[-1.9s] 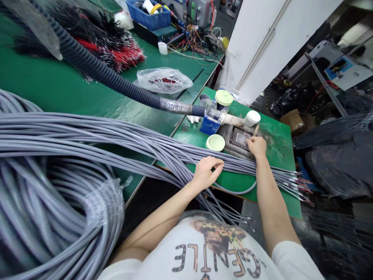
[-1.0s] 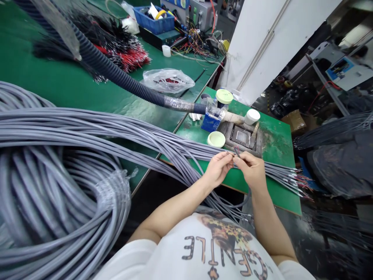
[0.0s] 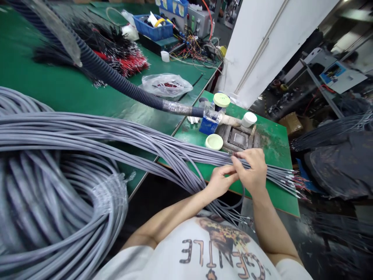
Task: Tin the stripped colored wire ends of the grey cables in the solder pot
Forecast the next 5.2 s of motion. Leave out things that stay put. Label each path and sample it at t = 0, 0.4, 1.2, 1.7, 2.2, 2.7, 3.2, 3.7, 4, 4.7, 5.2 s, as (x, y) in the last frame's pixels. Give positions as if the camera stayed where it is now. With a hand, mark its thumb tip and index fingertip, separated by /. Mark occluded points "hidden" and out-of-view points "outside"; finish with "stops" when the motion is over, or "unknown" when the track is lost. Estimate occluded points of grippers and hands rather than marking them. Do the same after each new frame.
grey cable with stripped colored wire ends: (242, 199) (243, 198) (263, 169) (255, 164) (257, 162) (270, 151) (265, 151) (270, 191) (247, 205) (241, 195) (248, 212)
left hand: (242, 175)/(243, 172) (235, 169)/(235, 163) (204, 148)/(208, 147) (204, 147)/(207, 146) (204, 146)/(207, 147) (204, 147)/(207, 146) (205, 147)/(207, 146) (211, 151)/(214, 153) (231, 168)/(237, 176) (236, 180)/(241, 185) (249, 186)/(252, 186)
right hand: (234, 158)/(235, 157) (243, 163)/(239, 158) (239, 132)/(235, 130) (229, 129)/(225, 128) (232, 127)/(228, 126) (259, 127)/(254, 127) (255, 128)/(252, 128) (257, 148)/(253, 140) (243, 192)/(232, 187) (240, 199)/(239, 200) (246, 202)/(245, 213)

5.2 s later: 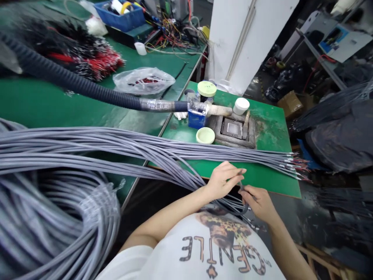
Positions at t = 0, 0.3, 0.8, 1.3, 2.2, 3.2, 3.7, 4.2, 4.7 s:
grey cable with stripped colored wire ends: (245, 204) (273, 218) hidden hidden hidden hidden hidden hidden hidden
grey cable with stripped colored wire ends: hidden hidden (259, 173) (237, 179) (242, 183) (243, 202) (240, 201) (230, 193) (231, 189)
left hand: (244, 178)/(247, 177) (243, 173)/(245, 164) (246, 174)/(245, 173) (228, 167)/(229, 163) (229, 165)/(227, 166) (228, 165)/(225, 166) (224, 162)/(223, 163) (219, 160)/(220, 159) (207, 147)/(210, 145)
right hand: (243, 194)/(244, 204) (268, 221)/(274, 235) (272, 184)/(266, 173) (240, 188)/(232, 181) (239, 183)/(232, 180) (229, 169)/(228, 170) (226, 160)/(226, 164) (213, 136)/(216, 141) (207, 133)/(211, 138)

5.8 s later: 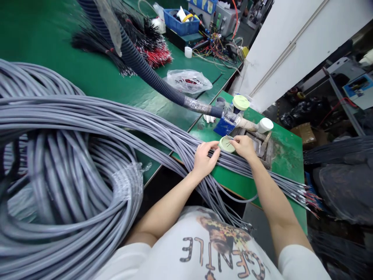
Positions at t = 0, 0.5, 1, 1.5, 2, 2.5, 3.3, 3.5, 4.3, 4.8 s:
grey cable with stripped colored wire ends: (248, 201) (251, 200) (253, 201) (253, 200) (248, 201) (250, 200) (253, 201) (253, 200) (255, 216) (256, 216)
left hand: (218, 149)/(219, 143) (217, 147)/(217, 141) (218, 148)/(218, 142) (218, 148)/(218, 143) (218, 147)/(219, 143) (218, 147)/(219, 143) (218, 147)/(219, 143) (218, 147)/(219, 144) (252, 163)/(251, 162) (251, 168)/(257, 166)
right hand: (231, 141)/(232, 145) (245, 139)/(246, 144) (261, 143)/(260, 146) (260, 144)/(260, 147) (237, 141)/(238, 146) (246, 139)/(246, 143) (259, 144)/(259, 148) (260, 144)/(260, 148) (254, 164)/(253, 169) (253, 173)/(260, 159)

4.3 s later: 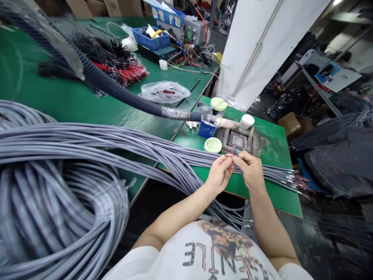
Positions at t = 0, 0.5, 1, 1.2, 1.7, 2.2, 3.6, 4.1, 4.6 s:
grey cable with stripped colored wire ends: (241, 208) (242, 208) (247, 201) (247, 203) (242, 202) (244, 202) (254, 175) (249, 173) (261, 166)
left hand: (232, 158)/(232, 158) (232, 163)/(238, 161) (242, 174)/(244, 175) (242, 176)/(244, 179) (237, 173)/(236, 174) (234, 172)/(233, 172) (198, 151)/(202, 155) stops
right hand: (235, 159)/(235, 164) (235, 168)/(239, 153) (237, 164)/(236, 163) (237, 161)/(237, 164) (246, 162)/(246, 163) (240, 166)/(238, 168) (226, 133)/(223, 133) (221, 133)/(219, 135) (243, 126)/(239, 128)

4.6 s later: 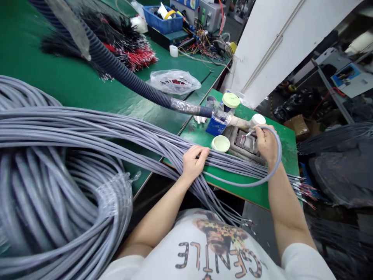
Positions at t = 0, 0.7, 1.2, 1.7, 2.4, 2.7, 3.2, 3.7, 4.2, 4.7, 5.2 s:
grey cable with stripped colored wire ends: (272, 173) (264, 166) (282, 207) (260, 228) (256, 229) (255, 229) (254, 229) (254, 232) (276, 238) hidden hidden
grey cable with stripped colored wire ends: hidden hidden hidden hidden hidden hidden hidden hidden hidden (276, 195) (279, 222)
left hand: (207, 150)/(210, 154) (208, 150)/(210, 153) (215, 154)/(219, 159) (248, 185)/(247, 193) (244, 189)/(245, 199) (244, 189)/(244, 199) (244, 190)/(244, 199) (247, 191)/(248, 197) (251, 187)/(254, 180) (251, 191)/(249, 190) (263, 194)/(263, 186)
right hand: (257, 128)/(252, 129) (258, 131)/(255, 132) (265, 157)/(259, 151) (248, 211)/(243, 206) (251, 214)/(243, 208) (251, 214)/(242, 208) (249, 215)/(242, 209) (251, 217)/(242, 211) (288, 250)/(281, 235) (252, 213)/(244, 206) (299, 210)/(291, 202)

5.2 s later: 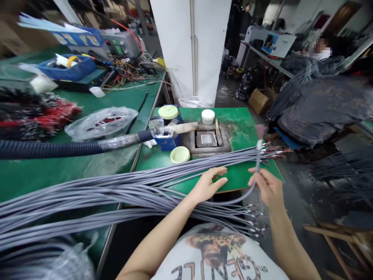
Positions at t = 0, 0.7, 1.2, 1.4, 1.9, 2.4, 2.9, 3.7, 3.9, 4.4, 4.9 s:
grey cable with stripped colored wire ends: (247, 194) (232, 185) (231, 186) (230, 187) (228, 202) (216, 200) (218, 187) (226, 178) (230, 176) (230, 177) (226, 180)
left hand: (227, 179)/(227, 170) (221, 175)/(222, 176) (216, 174)/(217, 173) (215, 173)/(215, 174) (217, 174)/(217, 174) (199, 168)/(199, 168) (194, 175)/(196, 176) stops
right hand: (257, 174)/(251, 171) (234, 188)/(228, 184) (232, 188)/(226, 187) (231, 187)/(225, 187) (221, 176)/(218, 170) (201, 165)/(200, 167) (184, 148)/(186, 150) (206, 133)/(208, 134) (213, 132)/(214, 133) (213, 135)/(214, 136) (203, 136)/(206, 138)

